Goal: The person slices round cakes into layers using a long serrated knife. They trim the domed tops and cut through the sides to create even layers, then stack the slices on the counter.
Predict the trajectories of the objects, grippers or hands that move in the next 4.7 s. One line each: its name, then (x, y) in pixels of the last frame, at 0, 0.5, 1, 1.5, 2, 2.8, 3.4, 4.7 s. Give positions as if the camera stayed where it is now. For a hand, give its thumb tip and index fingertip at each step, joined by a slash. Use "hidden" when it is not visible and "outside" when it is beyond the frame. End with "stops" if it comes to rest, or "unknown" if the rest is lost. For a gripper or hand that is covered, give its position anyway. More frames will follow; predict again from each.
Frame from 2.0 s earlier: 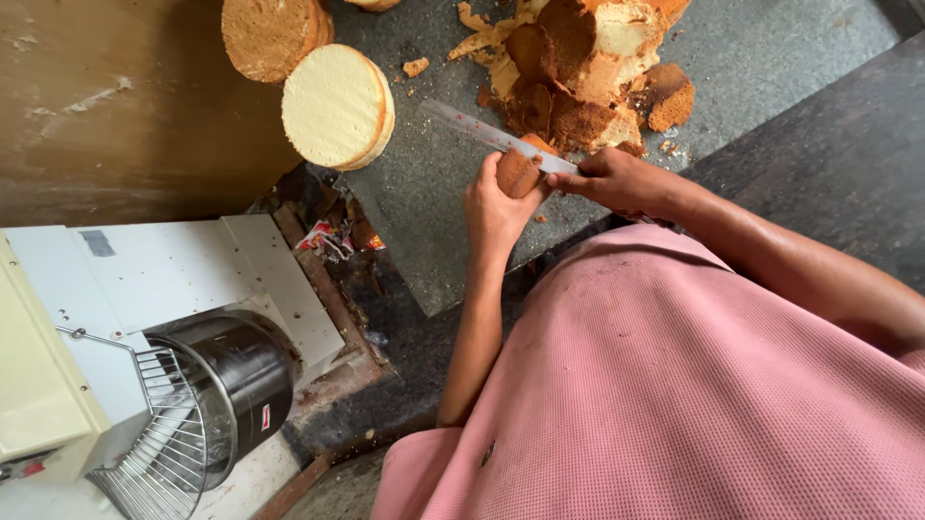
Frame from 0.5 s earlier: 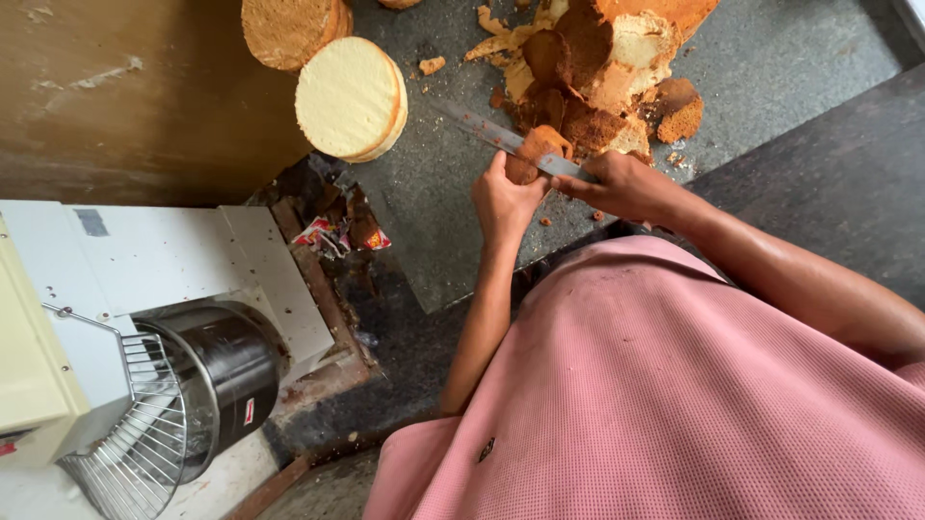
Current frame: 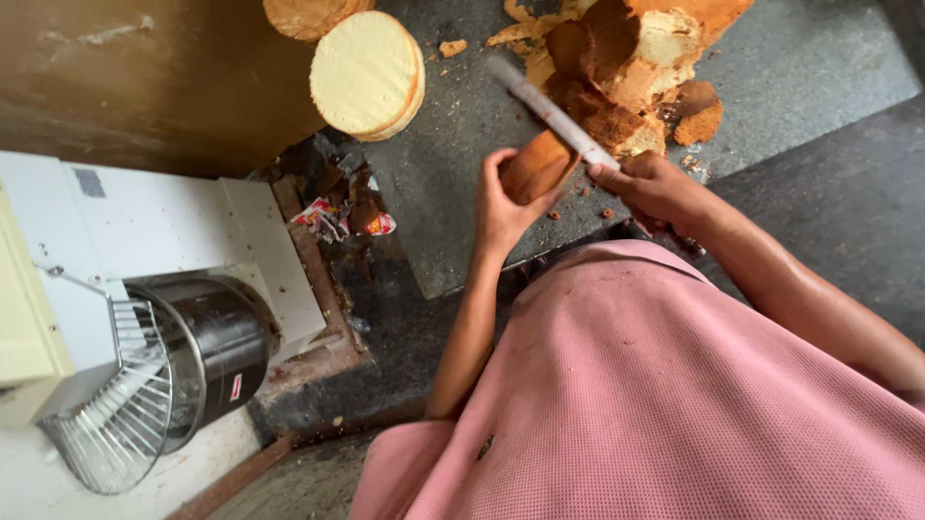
long serrated knife: (567, 127) (549, 144) (534, 140) (535, 141) (539, 152) (554, 164) (553, 173) (550, 161)
small round brown cake: (538, 166) (517, 171) (516, 171) (518, 172) (522, 172) (527, 168) (528, 170) (519, 164)
left hand: (560, 192)/(512, 154) (538, 181)/(502, 155) (538, 184)/(501, 158) (540, 181)/(503, 154) (540, 187)/(505, 157) (555, 178)/(516, 159) (552, 183)/(519, 174) (546, 175)/(507, 155)
right hand: (590, 170)/(627, 207) (577, 180)/(613, 215) (571, 180)/(596, 204) (567, 182)/(599, 212) (575, 193)/(615, 226) (584, 204)/(622, 230) (578, 205)/(607, 224) (579, 197)/(605, 216)

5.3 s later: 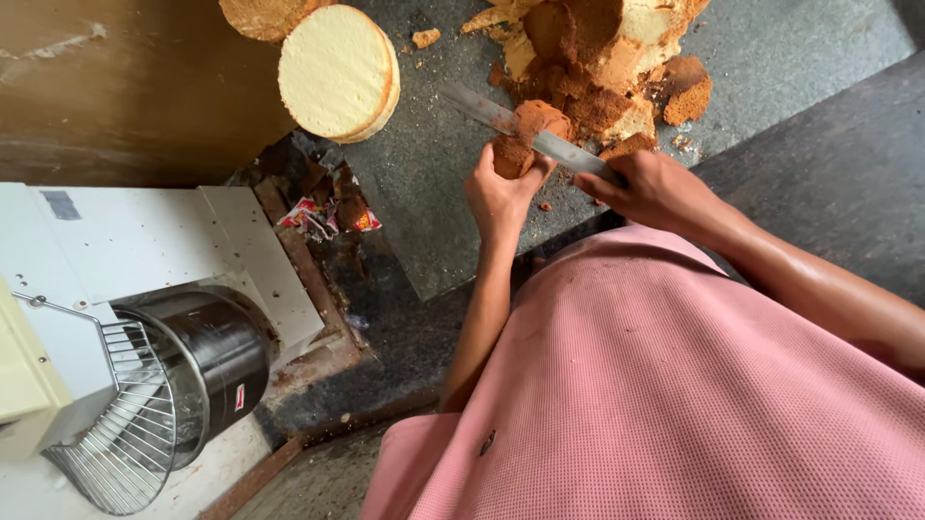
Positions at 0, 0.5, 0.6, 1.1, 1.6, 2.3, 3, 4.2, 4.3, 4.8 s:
long serrated knife: (549, 143) (551, 135) (550, 144) (519, 142) (545, 98) (533, 107) (530, 221) (592, 98) (587, 101) (542, 117)
small round brown cake: (520, 146) (529, 138) (525, 146) (516, 148) (501, 180) (506, 163) (382, 217) (508, 147) (509, 149) (500, 140)
left hand: (553, 156)/(516, 142) (551, 152)/(520, 138) (555, 158)/(525, 148) (549, 145)/(513, 133) (517, 205)/(474, 178) (528, 182)/(481, 151) (376, 234)/(359, 213) (503, 154)/(463, 146) (505, 151)/(469, 148) (527, 146)/(479, 125)
right hand: (582, 183)/(608, 199) (597, 186)/(628, 206) (585, 181)/(621, 197) (567, 188)/(604, 202) (578, 165)/(610, 180) (569, 163)/(594, 160) (602, 228)/(615, 224) (643, 148)/(668, 156) (641, 149)/(661, 152) (600, 159)/(601, 139)

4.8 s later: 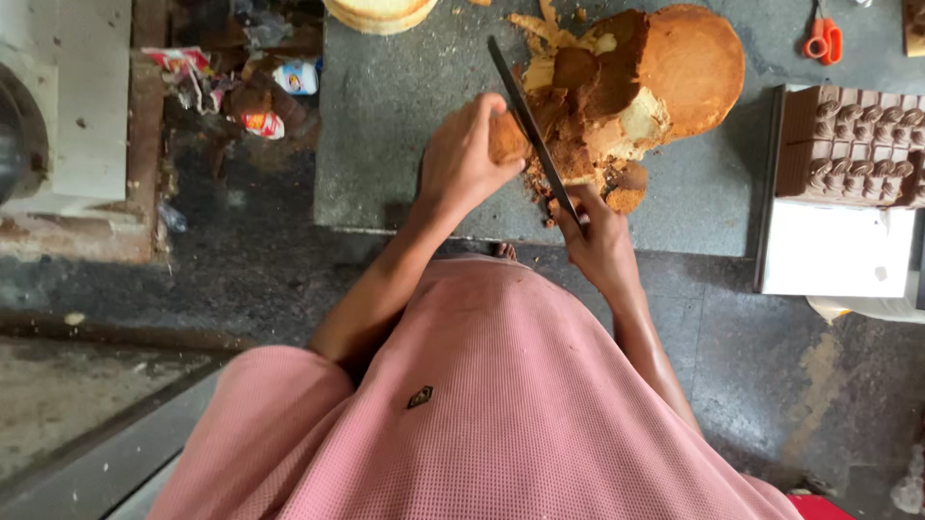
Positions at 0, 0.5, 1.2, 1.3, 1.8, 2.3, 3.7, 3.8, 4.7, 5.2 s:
long serrated knife: (541, 147) (527, 135) (528, 133) (527, 125) (516, 108) (484, 129) (496, 124) (501, 128) (524, 174) (536, 140)
small round brown cake: (502, 139) (507, 132) (506, 134) (509, 135) (498, 130) (467, 147) (481, 139) (480, 140) (436, 165) (481, 128)
left hand: (516, 160)/(496, 113) (527, 146)/(507, 101) (517, 148)/(506, 101) (523, 150)/(509, 105) (519, 139)/(498, 95) (480, 168)/(457, 114) (503, 147)/(480, 107) (501, 147)/(480, 108) (452, 173)/(417, 134) (486, 138)/(444, 87)
right hand: (560, 211)/(568, 196) (547, 200)/(547, 165) (548, 190)/(547, 167) (545, 179)/(540, 157) (534, 164)/(529, 141) (512, 187)/(509, 160) (521, 171)/(514, 144) (530, 181)/(522, 154) (563, 227)/(570, 228) (561, 194)/(563, 211)

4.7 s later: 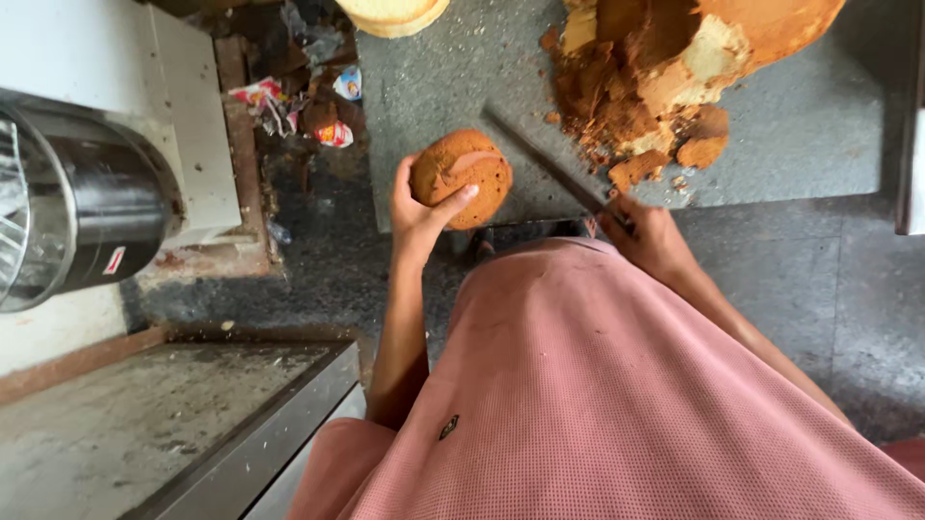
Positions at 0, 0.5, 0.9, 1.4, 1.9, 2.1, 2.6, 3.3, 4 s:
long serrated knife: (556, 170) (563, 134) (555, 126) (565, 140) (569, 176) (539, 157) (540, 190) (494, 183) (577, 130)
small round brown cake: (461, 179) (503, 132) (509, 134) (510, 130) (508, 134) (509, 130) (511, 134) (514, 131) (494, 136)
left hand: (474, 190)/(436, 154) (507, 144)/(456, 102) (542, 140)/(506, 90) (542, 133)/(513, 85) (539, 131)/(510, 88) (541, 130)/(511, 89) (542, 128)/(510, 86) (569, 154)/(514, 88) (465, 105)/(404, 58)
right hand: (605, 221)/(614, 220) (598, 187)/(603, 204) (586, 172)/(601, 198) (591, 190)/(603, 217) (576, 193)/(594, 212) (554, 180)/(576, 204) (546, 203)/(567, 219) (533, 219)/(551, 227) (609, 189)/(620, 217)

